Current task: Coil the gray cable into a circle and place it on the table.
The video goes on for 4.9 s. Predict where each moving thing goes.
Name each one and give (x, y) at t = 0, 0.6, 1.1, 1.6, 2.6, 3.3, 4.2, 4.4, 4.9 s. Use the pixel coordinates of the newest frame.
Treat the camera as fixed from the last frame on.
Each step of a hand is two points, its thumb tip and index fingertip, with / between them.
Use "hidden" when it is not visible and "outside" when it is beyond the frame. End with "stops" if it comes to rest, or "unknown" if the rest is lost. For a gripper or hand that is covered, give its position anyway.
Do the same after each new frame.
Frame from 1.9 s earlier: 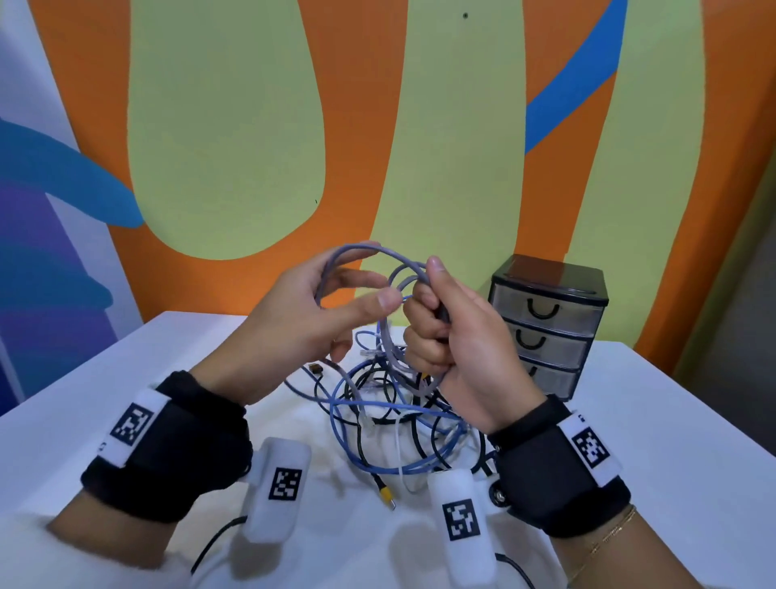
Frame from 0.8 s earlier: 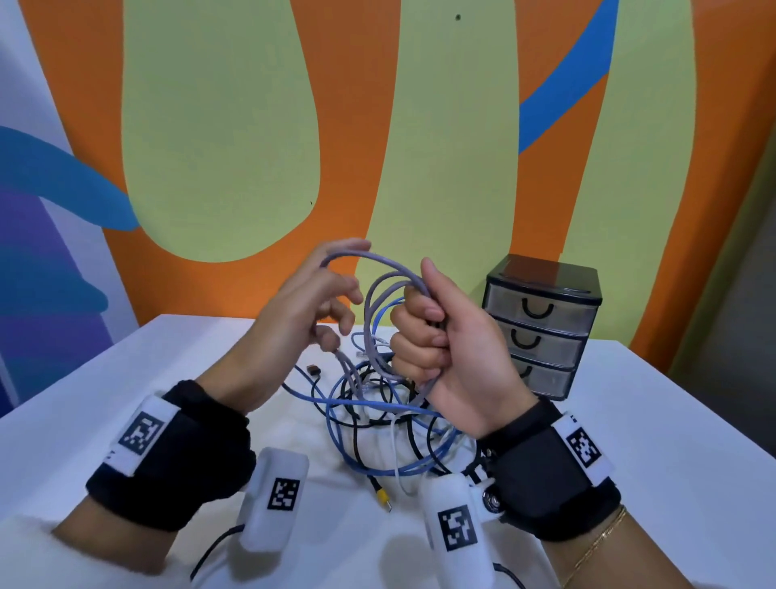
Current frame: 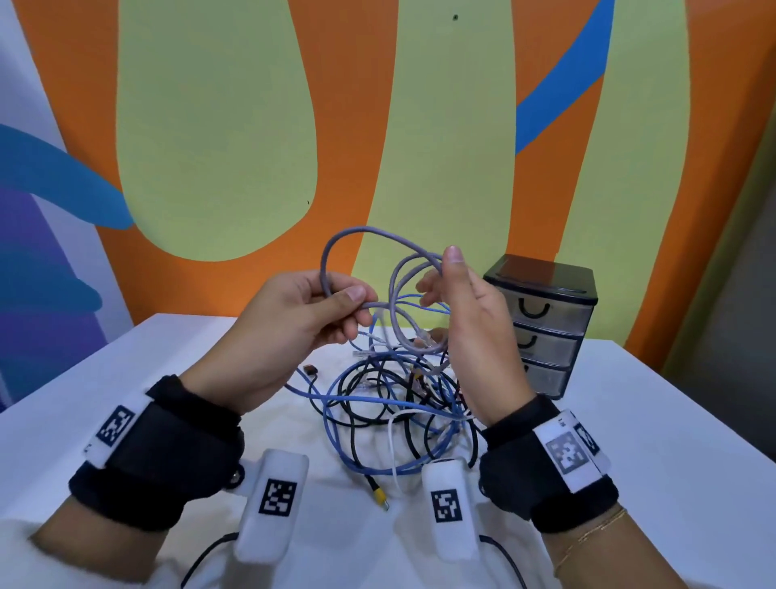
gray cable: (394, 291) (390, 314) (386, 333) (428, 313) (426, 308) (396, 301) (361, 316) (361, 308) (369, 309)
left hand: (355, 295)/(369, 303) (373, 289)/(387, 263) (378, 315)/(398, 312) (353, 262)/(367, 295) (425, 349)/(434, 328) (406, 327)/(389, 282) (371, 325)/(374, 332) (377, 310)/(376, 320) (393, 336)/(382, 335)
right hand: (452, 253)/(419, 297) (423, 267)/(421, 313) (405, 272)/(388, 331) (485, 269)/(485, 293) (426, 274)/(404, 268) (449, 260)/(370, 279) (384, 292)/(378, 339) (397, 286)/(374, 314) (413, 281)/(392, 307)

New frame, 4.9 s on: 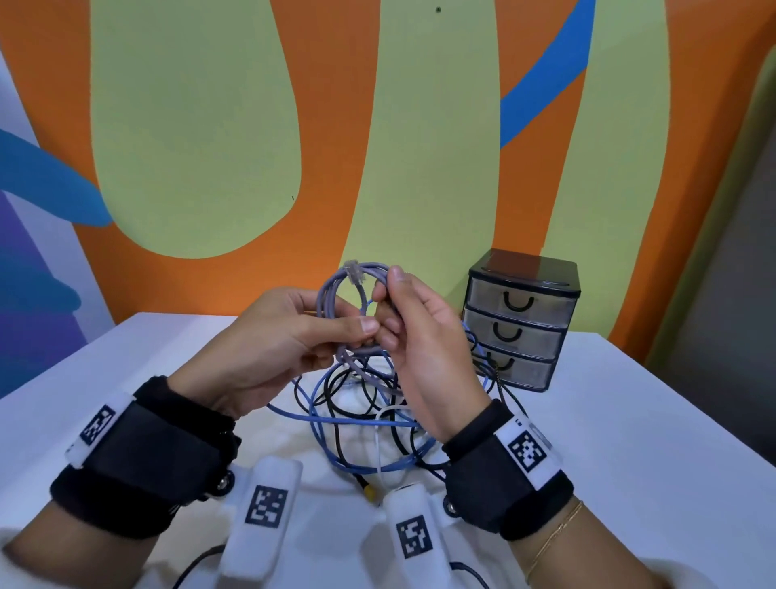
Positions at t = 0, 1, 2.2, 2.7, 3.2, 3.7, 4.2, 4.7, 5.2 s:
gray cable: (352, 304) (358, 309) (326, 292) (370, 301) (369, 324) (371, 353) (341, 361) (374, 347) (386, 351)
left hand: (376, 331)/(365, 330) (320, 262)/(341, 287) (278, 249)/(296, 278) (349, 270)/(359, 289) (332, 269)/(355, 295) (347, 297)/(356, 313) (286, 246)/(296, 261) (353, 292)/(357, 304) (387, 333)/(385, 339)
right hand: (396, 275)/(375, 302) (405, 266)/(411, 317) (424, 274)/(399, 263) (390, 281)/(381, 292) (379, 293)/(376, 293) (390, 293)/(396, 315) (361, 298)/(367, 339) (385, 290)/(412, 321) (403, 274)/(424, 338)

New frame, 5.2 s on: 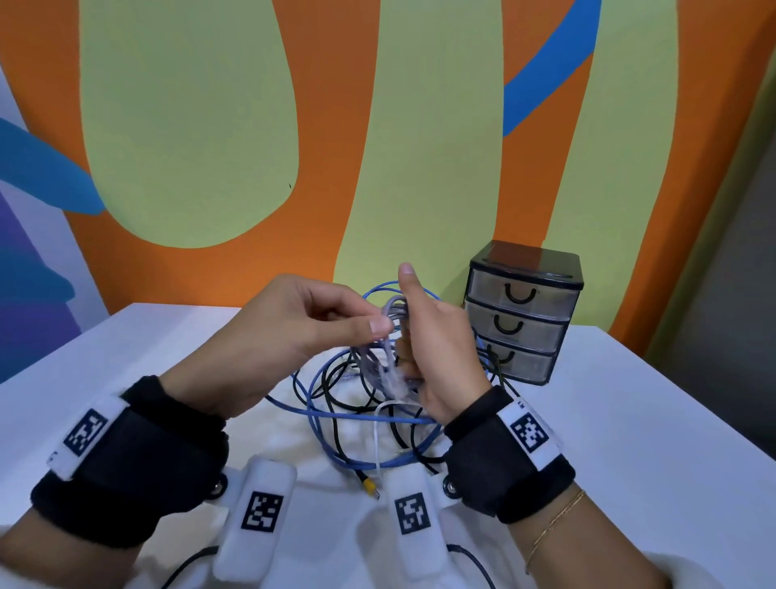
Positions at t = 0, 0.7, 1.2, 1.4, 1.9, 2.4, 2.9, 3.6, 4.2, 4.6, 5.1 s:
gray cable: (386, 342) (364, 335) (354, 322) (352, 326) (371, 322) (348, 329) (363, 319) (376, 309) (390, 314) (377, 314) (386, 313)
left hand: (387, 324)/(384, 330) (365, 319)/(357, 327) (348, 294)/(342, 301) (341, 302)/(337, 294) (363, 301)/(351, 308) (338, 292)/(332, 267) (351, 310)/(341, 263) (368, 317)/(365, 304) (364, 300)/(362, 306) (347, 284)/(351, 295) (375, 303)/(388, 299)
right hand: (403, 264)/(425, 329) (370, 276)/(362, 321) (373, 283)/(351, 290) (369, 291)/(347, 294) (386, 276)/(366, 287) (377, 296)/(356, 297) (369, 306)/(350, 298) (408, 275)/(386, 284) (433, 261)/(415, 293) (417, 267)/(414, 286) (418, 278)/(405, 274)

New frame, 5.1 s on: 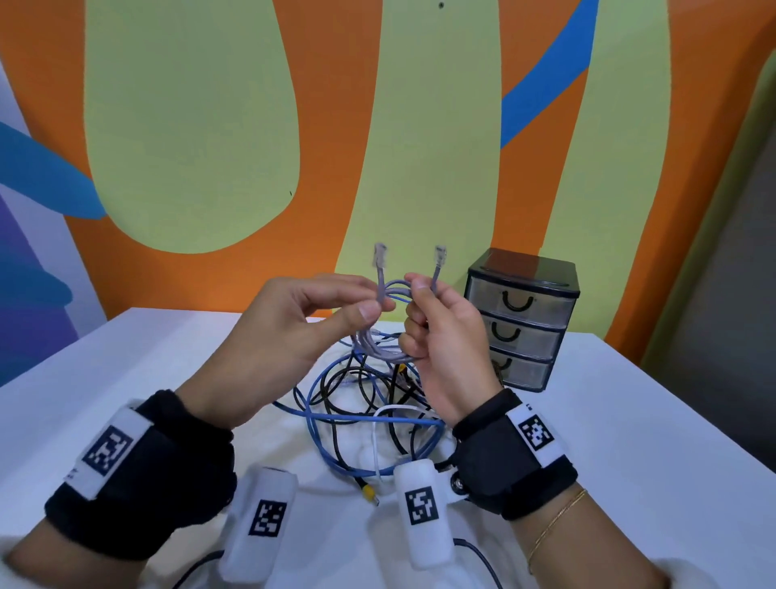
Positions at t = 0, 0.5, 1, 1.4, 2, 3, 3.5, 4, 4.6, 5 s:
gray cable: (386, 321) (365, 335) (358, 333) (374, 331) (394, 320) (359, 322) (348, 329) (362, 346) (362, 331) (380, 330)
left hand: (376, 311)/(388, 306) (374, 339)/(361, 311) (371, 334)/(362, 339) (359, 299)/(381, 313) (338, 281)/(356, 276) (351, 310)/(350, 299) (328, 297)/(331, 308) (349, 302)/(351, 304) (359, 317)/(346, 312) (379, 332)/(361, 328)
right hand: (418, 286)/(405, 281) (385, 292)/(370, 292) (385, 284)/(382, 291) (398, 286)/(407, 298) (430, 285)/(432, 295) (395, 294)/(382, 282) (389, 293)/(369, 291) (382, 331)/(382, 307) (373, 321)/(376, 297) (388, 313)/(379, 290)

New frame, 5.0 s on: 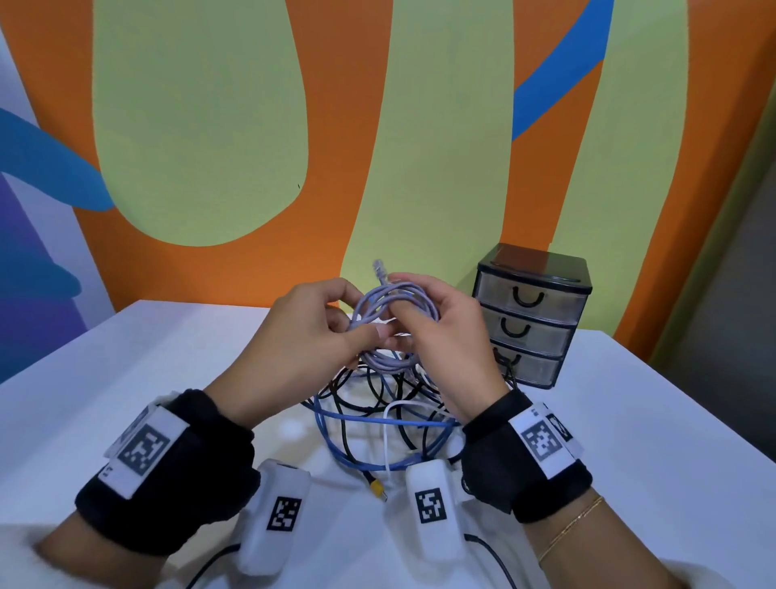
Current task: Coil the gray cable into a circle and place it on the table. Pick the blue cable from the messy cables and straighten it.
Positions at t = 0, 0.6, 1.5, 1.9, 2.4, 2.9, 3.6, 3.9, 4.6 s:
gray cable: (393, 324) (398, 334) (221, 321) (218, 337) stops
blue cable: (378, 419) (378, 419) (378, 419) (380, 369) (454, 394) (477, 399) (423, 399) (413, 393) (385, 296)
tangle of black, blue and white cables: (386, 410) (386, 410) (388, 390) (382, 365) (410, 370) (425, 376) (393, 383) (395, 389) (395, 381)
left hand: (389, 326)/(372, 322) (393, 330)/(386, 323) (204, 321)/(196, 324) (317, 244)/(312, 244) (415, 327)/(400, 297) (418, 460)/(398, 410) (358, 425)/(362, 428) (339, 399)/(337, 410) (274, 209)/(282, 225)
right hand: (398, 307)/(389, 284) (414, 292)/(425, 281) (407, 354)/(416, 338) (412, 315)/(419, 301) (455, 272)/(432, 282) (505, 263)/(484, 302) (451, 280)/(445, 309) (417, 309)/(420, 327) (445, 311)/(424, 300)

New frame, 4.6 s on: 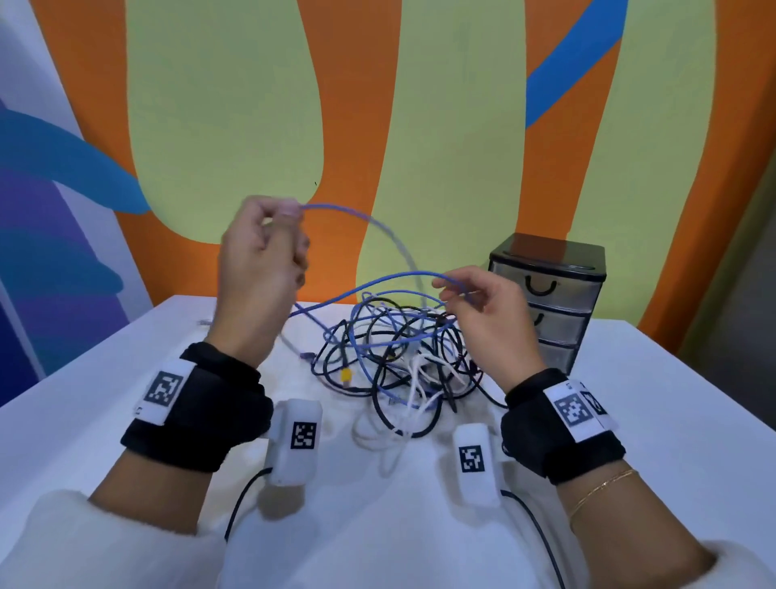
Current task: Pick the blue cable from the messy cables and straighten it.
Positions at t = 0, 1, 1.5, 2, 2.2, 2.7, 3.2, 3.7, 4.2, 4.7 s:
blue cable: (376, 279) (386, 258) (365, 210) (326, 194) (358, 200) (428, 247) (353, 156) (237, 133) (325, 179) (432, 270)
left hand: (288, 206)/(296, 220) (374, 239)/(371, 235) (270, 165)/(287, 181) (159, 206)/(182, 220) (264, 237)/(271, 260) (434, 274)/(443, 238) (174, 148)/(204, 166) (185, 169)/(210, 187) (274, 188)/(286, 208) (422, 351)/(428, 357)
right hand: (455, 301)/(433, 289) (457, 275)/(429, 280) (435, 316)/(417, 297) (507, 274)/(479, 272) (511, 270)/(484, 272) (474, 273)/(436, 267) (484, 253)/(465, 244) (494, 246)/(476, 243) (436, 251)/(410, 277) (442, 244)/(417, 229)

